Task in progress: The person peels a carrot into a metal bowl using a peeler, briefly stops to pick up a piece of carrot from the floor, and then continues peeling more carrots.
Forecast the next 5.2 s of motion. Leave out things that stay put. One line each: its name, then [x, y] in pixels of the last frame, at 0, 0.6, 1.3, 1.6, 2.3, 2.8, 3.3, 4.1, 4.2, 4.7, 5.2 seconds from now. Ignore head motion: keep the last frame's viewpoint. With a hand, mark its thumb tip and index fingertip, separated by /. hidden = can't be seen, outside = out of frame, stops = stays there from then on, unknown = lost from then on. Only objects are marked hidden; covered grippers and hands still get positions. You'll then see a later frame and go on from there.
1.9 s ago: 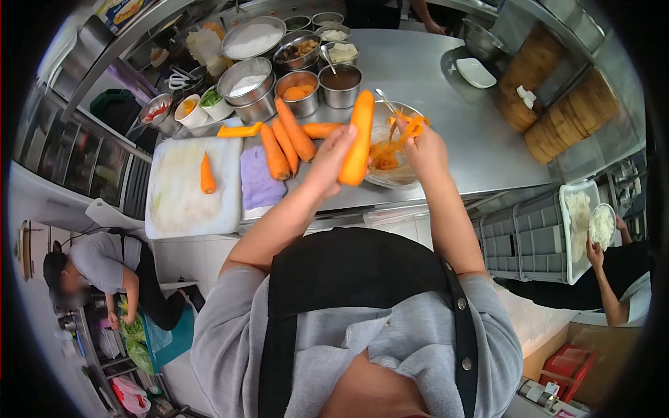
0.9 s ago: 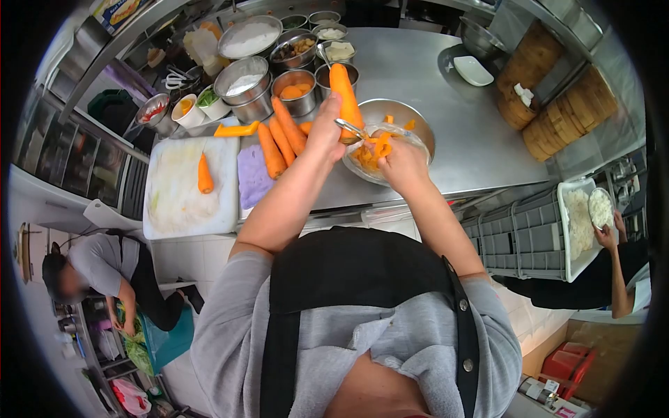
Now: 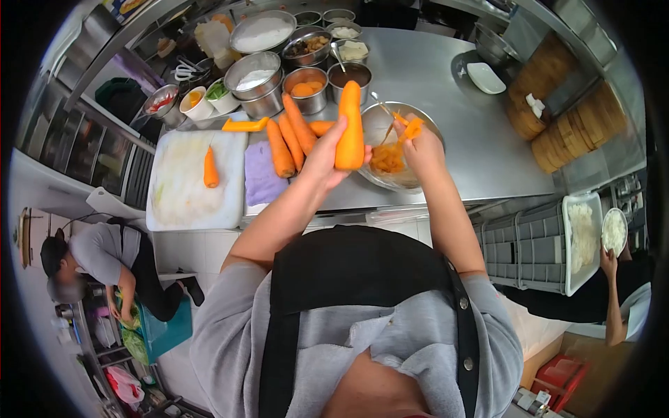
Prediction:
large carrot: [350, 126] [370, 112] [359, 129] [368, 106] [365, 155] [360, 114] [386, 125] [230, 125] [206, 130] [217, 146] [217, 146]
black-handled peeler: [391, 112] [382, 131] [392, 116] [381, 137] [389, 112] [394, 123] [403, 117] [410, 151] [415, 154] [408, 153] [420, 159]
left hand: [338, 118]/[357, 125] [361, 100]/[374, 107] [347, 120]/[364, 129] [355, 94]/[372, 104] [356, 144]/[369, 152] [351, 100]/[367, 111] [381, 109]/[395, 124] [236, 133]/[222, 121] [216, 138]/[199, 131] [265, 131]/[257, 121] [390, 157]/[394, 148]
right hand: [397, 124]/[403, 129] [391, 144]/[397, 141] [401, 130]/[407, 132] [390, 150]/[395, 146] [398, 128]/[401, 124] [402, 135]/[406, 139] [414, 130]/[415, 131] [406, 149]/[415, 150] [413, 158]/[421, 154] [427, 157]/[416, 152] [441, 167]/[435, 154]

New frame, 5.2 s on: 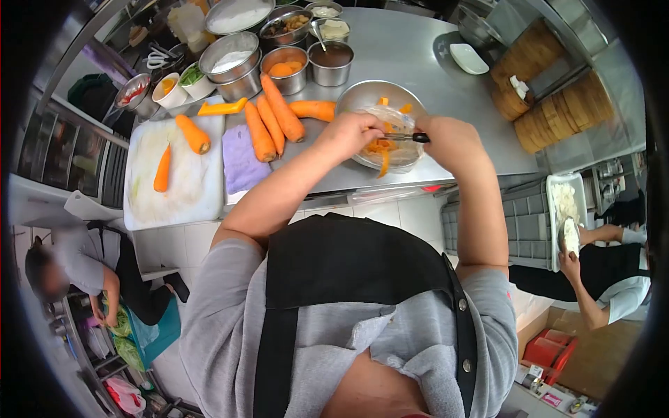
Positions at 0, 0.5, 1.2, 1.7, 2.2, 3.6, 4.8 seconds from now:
black-handled peeler: [410, 137] [378, 159] [402, 115] [450, 92] [466, 123] [434, 114] [439, 114]
left hand: [378, 136]/[381, 127] [297, 136]/[294, 131] [312, 168]/[311, 163] [386, 88]/[379, 84] [417, 121]/[409, 113] [402, 117]/[391, 107] [412, 135]/[410, 128]
right hand: [432, 145]/[425, 132] [383, 172]/[393, 164] [405, 129]/[413, 128] [442, 105]/[447, 103] [463, 131]/[464, 131] [432, 126]/[433, 121] [433, 127]/[432, 123]

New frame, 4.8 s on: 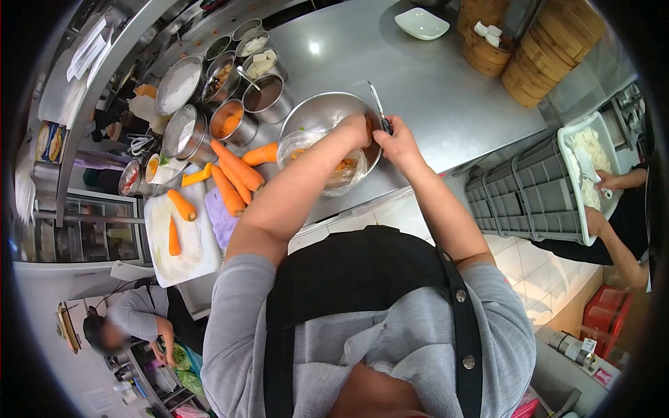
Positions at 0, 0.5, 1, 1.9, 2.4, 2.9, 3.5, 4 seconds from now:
black-handled peeler: [382, 114] [382, 115] [346, 116] [287, 282] [325, 351] [357, 343] [349, 336] [348, 335]
clear plastic bag of peels: [337, 167] [337, 167] [335, 153] [325, 151] stops
left hand: [367, 144]/[365, 135] [319, 142]/[322, 128] [316, 147]/[321, 124] [278, 282]/[295, 266] [314, 351]/[324, 343] [353, 343]/[355, 339] [346, 337]/[350, 334] [345, 335]/[349, 333]
right hand: [376, 133]/[379, 126] [378, 131]/[390, 119] [356, 133]/[360, 119] [305, 285]/[293, 277] [339, 306]/[338, 304] [353, 250]/[354, 248] [352, 222]/[350, 211] [351, 241]/[349, 237]

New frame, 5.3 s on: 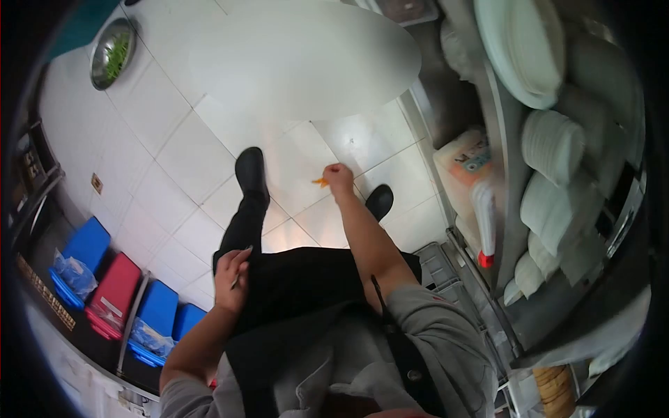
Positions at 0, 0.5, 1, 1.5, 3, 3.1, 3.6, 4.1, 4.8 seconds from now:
black-handled peeler: [239, 272] [246, 349] hidden hidden hidden hidden [610, 342] hidden hidden
long carrot peel strip: [321, 182] [353, 301] hidden hidden hidden hidden hidden hidden hidden
left hand: [246, 263]/[247, 252] [247, 317]/[253, 301] unknown
right hand: [324, 171]/[326, 170] [358, 270]/[365, 255] unknown

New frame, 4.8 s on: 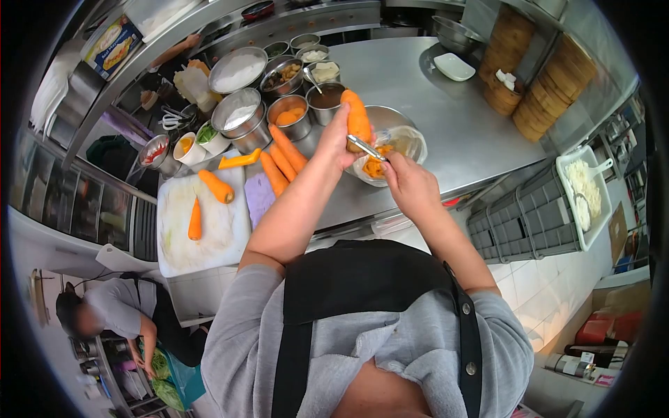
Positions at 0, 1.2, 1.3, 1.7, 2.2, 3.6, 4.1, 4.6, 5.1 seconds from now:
thick carrot: [356, 121] [360, 126] [364, 120] [381, 135] [364, 137] [349, 133] [346, 120] [343, 122] [349, 130]
black-handled peeler: [380, 158] [387, 144] [387, 150] [394, 131] [393, 135] [382, 130] [387, 141] [371, 141] [359, 140]
left hand: [345, 103]/[363, 116] [350, 105]/[365, 113] [354, 101]/[366, 110] [374, 114]/[385, 126] [355, 119]/[370, 130] [335, 116]/[354, 123] [333, 105]/[349, 112] [329, 106]/[347, 111] [337, 116]/[349, 123]
right hand: [386, 166]/[390, 160] [394, 155]/[398, 159] [393, 158]/[399, 160] [403, 145]/[408, 150] [402, 140]/[398, 148] [389, 141]/[394, 131] [391, 140]/[373, 148] [376, 147]/[375, 148] [366, 150]/[376, 153]

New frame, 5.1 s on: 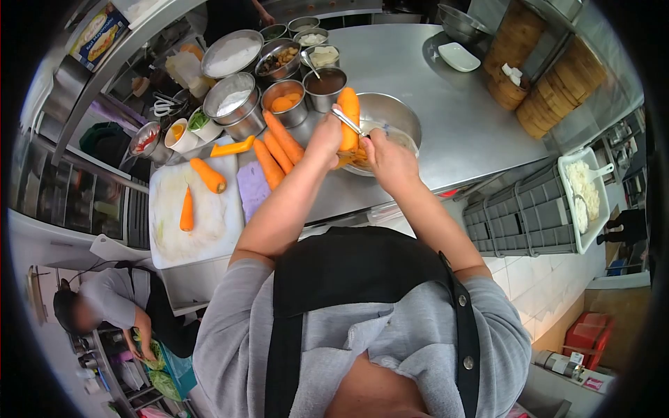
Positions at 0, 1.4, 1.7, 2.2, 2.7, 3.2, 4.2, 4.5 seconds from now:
thick carrot: [348, 119] [351, 133] [351, 161] [333, 118] [351, 156] [322, 125] [346, 131] [339, 158]
black-handled peeler: [359, 131] [358, 126] [366, 119] [352, 137] [370, 116] [361, 124] [361, 123] [352, 126]
left hand: [336, 104]/[348, 111] [339, 113]/[356, 120] [340, 141]/[355, 152] [317, 100]/[333, 107] [337, 134]/[352, 144] [309, 110]/[324, 114] [333, 112]/[351, 121] [327, 141]/[342, 147]
right hand: [365, 141]/[376, 144] [369, 138]/[374, 138] [373, 129]/[375, 130] [361, 146]/[367, 145] [379, 125]/[383, 128] [378, 138]/[374, 125] [369, 129]/[375, 132] [359, 133]/[365, 137]

